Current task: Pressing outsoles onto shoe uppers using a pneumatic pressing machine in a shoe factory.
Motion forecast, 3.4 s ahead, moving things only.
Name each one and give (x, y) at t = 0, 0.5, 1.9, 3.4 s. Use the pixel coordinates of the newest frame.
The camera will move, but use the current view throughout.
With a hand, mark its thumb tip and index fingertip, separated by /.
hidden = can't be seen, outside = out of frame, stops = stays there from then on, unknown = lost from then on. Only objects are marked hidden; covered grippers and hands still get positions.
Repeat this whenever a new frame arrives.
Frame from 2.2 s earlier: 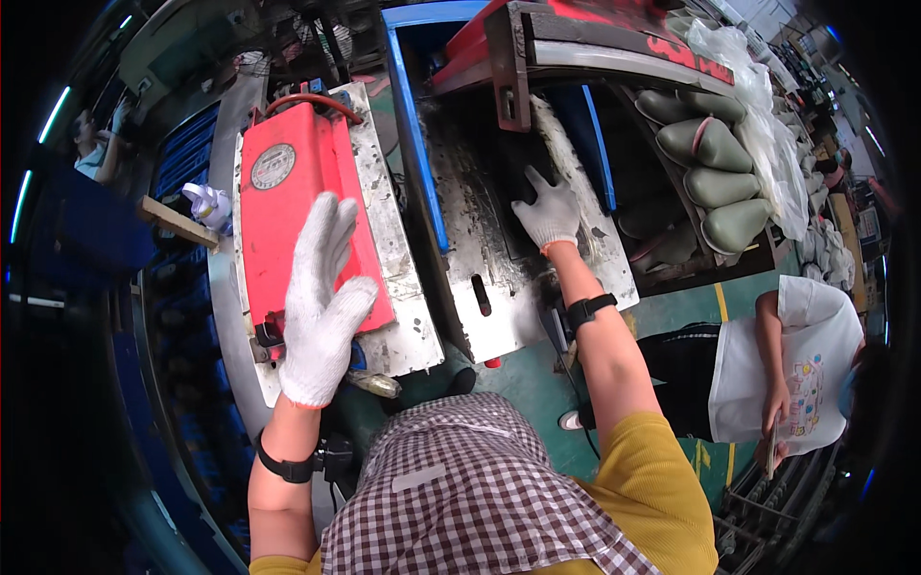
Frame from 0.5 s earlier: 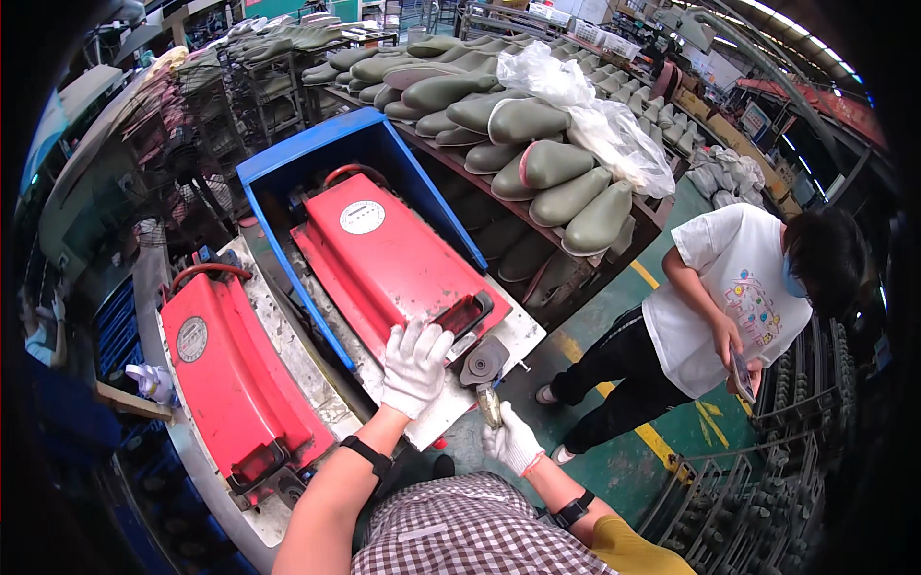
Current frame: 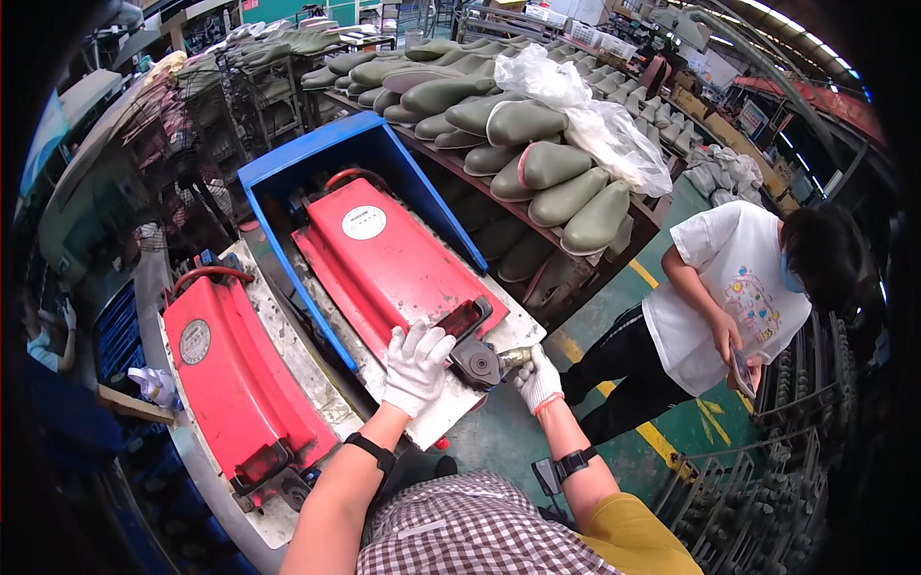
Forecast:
left hand: (439, 361)/(450, 339) (288, 443)/(278, 423) (306, 455)/(295, 464) (310, 456)/(296, 460)
right hand: (536, 345)/(533, 352) (398, 427)/(402, 421) (326, 498)/(329, 479) (328, 496)/(337, 478)

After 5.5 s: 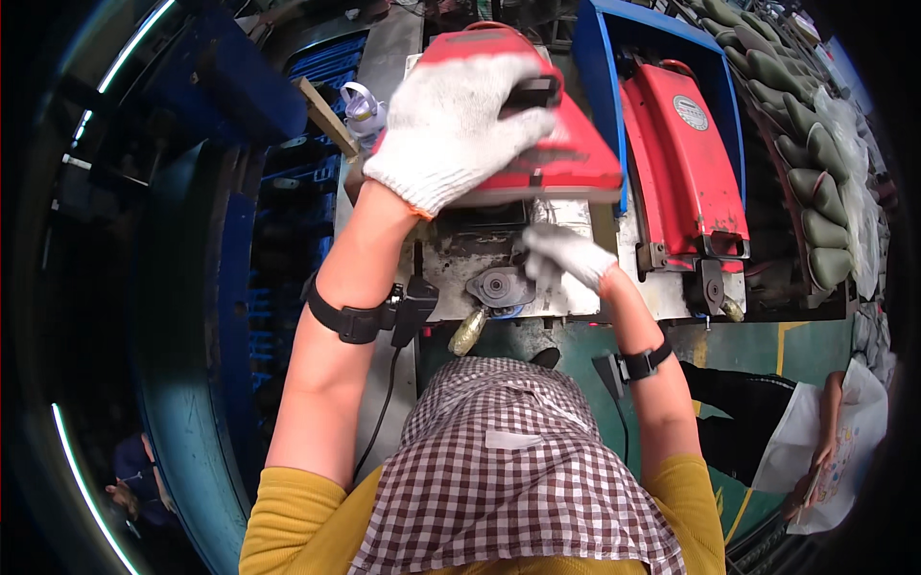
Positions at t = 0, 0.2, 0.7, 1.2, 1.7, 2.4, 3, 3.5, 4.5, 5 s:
red press lid with grey label: (511, 122) (497, 59) (452, 58) (452, 58) (452, 58) (452, 58) (452, 58) (452, 58) (452, 58) (479, 85)
black shoe on last: hidden (493, 168) (474, 191) (337, 307) (294, 293) hidden hidden hidden hidden hidden
black shoe on last: hidden hidden hidden hidden hidden hidden hidden (307, 370) (482, 145) (483, 164)
left hand: (539, 126)/(529, 84) (514, 87)/(504, 4) (395, 270)/(386, 239) (314, 299)/(323, 296) (287, 285)/(287, 301) (301, 368)/(286, 366) (308, 371)/(292, 374) (292, 362)/(295, 361) (349, 126)/(283, 77) (503, 3)/outside
right hand: (520, 245)/(522, 263) (479, 184)/(511, 149) (488, 193)/(482, 175) (481, 269)/(485, 242) (496, 270)/(494, 256) (500, 264)/(498, 257) (507, 267)/(505, 258) (504, 265)/(506, 258) (468, 175)/(487, 137) (516, 193)/(529, 171)

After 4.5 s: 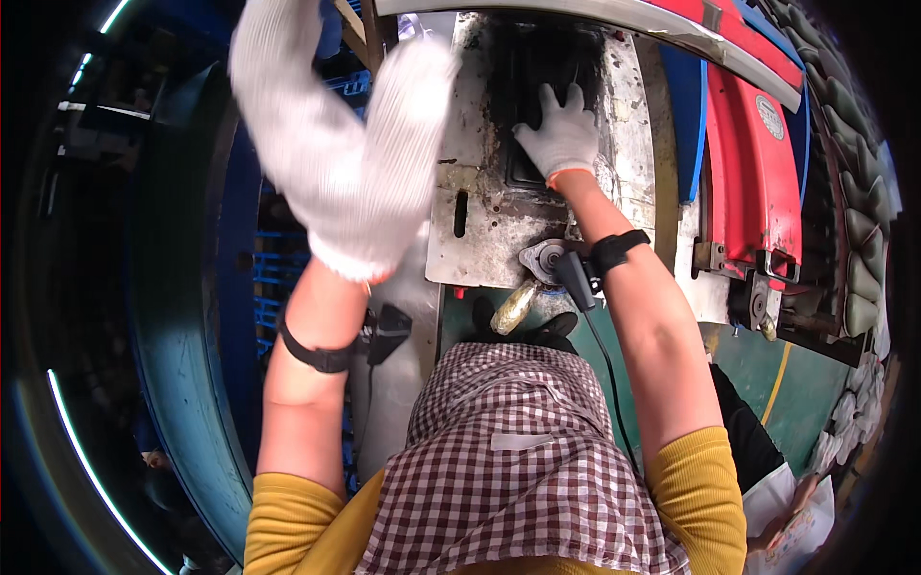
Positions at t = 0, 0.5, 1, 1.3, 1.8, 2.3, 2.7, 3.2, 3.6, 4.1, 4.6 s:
red press lid with white label: (751, 172) (751, 172) (751, 172) (751, 172) (751, 172) (751, 172) (751, 172) (751, 172) (843, 167) (825, 113) (825, 113)
red press lid with grey label: (691, 29) (624, 28) (561, 97) (562, 102) (557, 96) (548, 92) (569, 107) (605, 137) stops
brass locking lever: (767, 325) (767, 325) (767, 325) (767, 325) (772, 316) (775, 310) (777, 307) (748, 343) stops
brass locking lever: (514, 308) (514, 308) (514, 308) (514, 321) (596, 301) stops
black shoe on last: hidden hidden hidden hidden hidden hidden hidden hidden hidden (760, 234) (572, 208)
black shoe on last: (550, 93) (547, 116) hidden hidden hidden hidden hidden hidden hidden hidden hidden
left hand: (430, 33)/outside outside (603, 215)/(586, 198) (584, 226)/(569, 215) (595, 231)/(570, 221) (605, 233)/(567, 214) (625, 172)/(618, 166) (736, 288)/(761, 269) (859, 224)/(869, 209) (748, 142)/(713, 83) (562, 259)/(574, 213)
right hand: (527, 125)/(554, 86) (581, 155)/(597, 133) (549, 322)/(538, 310) (524, 297)/(498, 301) (692, 268)/(688, 258) (750, 259)/(759, 257) (768, 307)/(763, 310) (744, 336)/(750, 326) (739, 202)/(766, 186) (786, 253)/(758, 231) (661, 264)/(623, 219)

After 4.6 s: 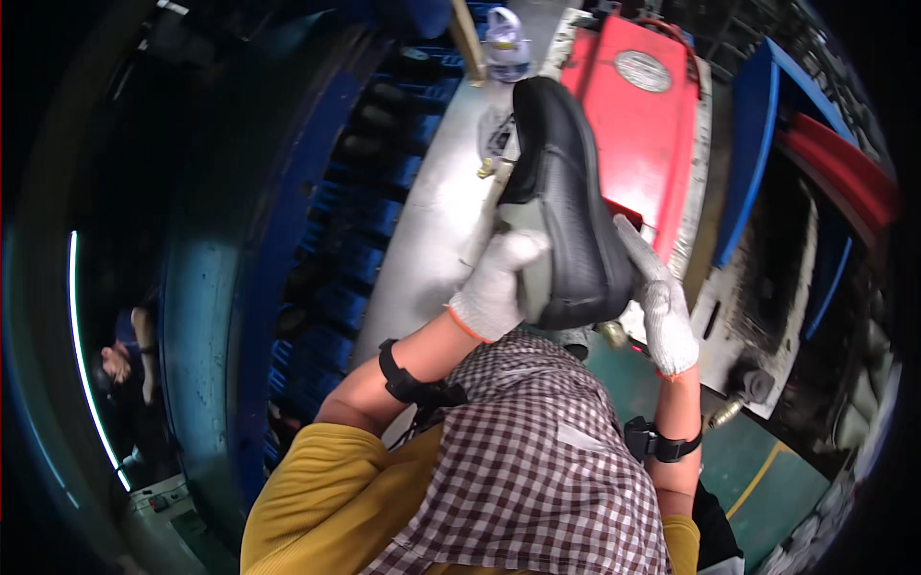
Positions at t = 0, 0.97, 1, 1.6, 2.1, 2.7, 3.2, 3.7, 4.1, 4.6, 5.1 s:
red press lid with white label: (842, 172) (842, 172) (842, 172) (842, 172) (842, 172) (842, 172) (842, 172) (889, 237) (864, 250) (787, 241) (782, 238)
brass locking lever: (725, 413) (725, 413) (725, 413) (725, 413) (725, 413) (725, 413) (725, 413) (725, 413) (725, 413) (713, 397) (760, 404)
black shoe on last: (564, 201) (337, 237) (327, 246) hidden hidden hidden hidden hidden hidden hidden hidden
black shoe on last: hidden hidden hidden (325, 282) (385, 268) (720, 266) (777, 235) (771, 241) (765, 269) hidden hidden
left hand: (541, 238)/(570, 211) (335, 213)/(333, 226) (335, 223)/(328, 236) (307, 271)/(319, 269) (363, 295)/(396, 262) (639, 279)/(652, 186) (808, 210)/(801, 116) unknown
right hand: (638, 275)/(619, 232) (642, 304)/(640, 277) (643, 303)/(641, 276) (649, 300)/(647, 276) (642, 294)/(639, 271) (704, 333)/(731, 300) (761, 255)/(786, 242) (757, 258)/(780, 243) (788, 317)/(803, 314) (707, 409)/(688, 397) (796, 426)/(800, 417)

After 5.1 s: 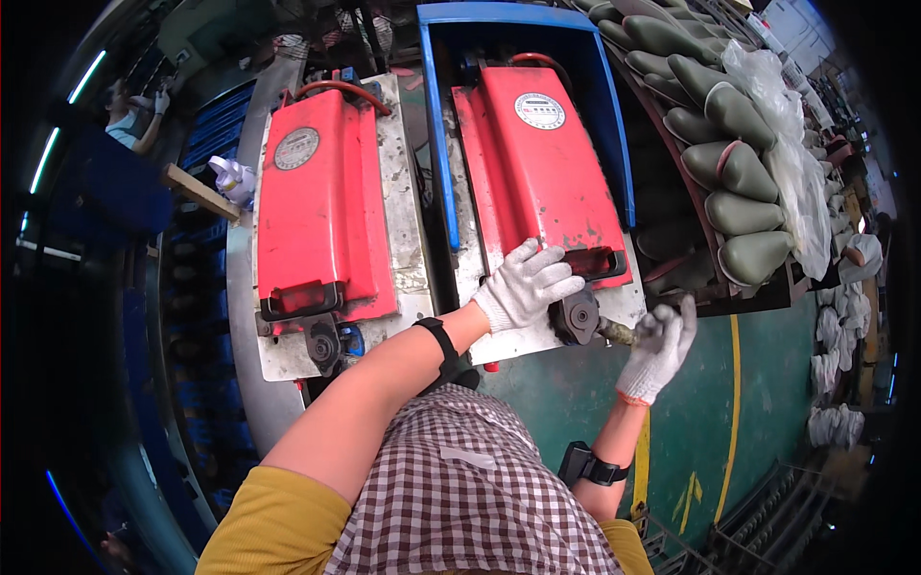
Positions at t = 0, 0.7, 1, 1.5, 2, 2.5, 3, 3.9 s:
left hand: (551, 290)/(578, 281) (352, 265)/(431, 241) (423, 391)/(482, 315) (186, 549)/(201, 569) unknown
right hand: (682, 319)/(686, 304) (473, 259)/(458, 237) (516, 257)/(481, 254) (711, 356)/(703, 363) (652, 359)/(632, 358) (639, 350)/(618, 361) (635, 342)/(613, 354) (632, 342)/(611, 348)

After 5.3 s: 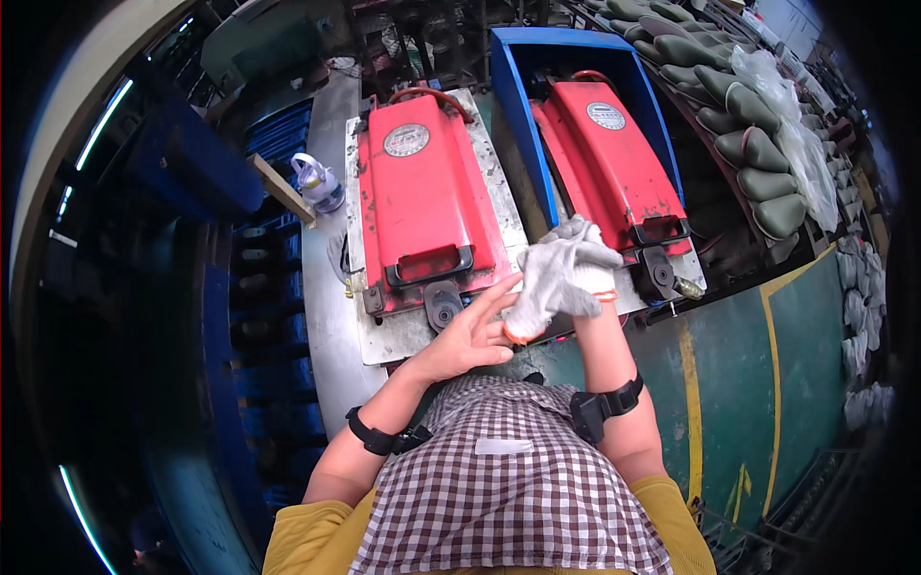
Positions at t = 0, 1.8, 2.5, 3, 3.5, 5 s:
red press lid with grey label: (422, 198) (422, 198) (422, 198) (422, 198) (422, 191) (392, 95)
brass locking lever: hidden hidden hidden hidden (476, 330) (404, 355)
left hand: (513, 360)/(519, 278) (371, 226)/(433, 225) (319, 210)/(318, 190) (415, 245)/(415, 232) (470, 281)/(450, 282) (399, 187)/(379, 122)
right hand: (582, 220)/(571, 226) (391, 342)/(371, 329) (365, 335)/(360, 324) (465, 313)/(474, 310) (471, 344)/(495, 329) (413, 235)/(442, 191)

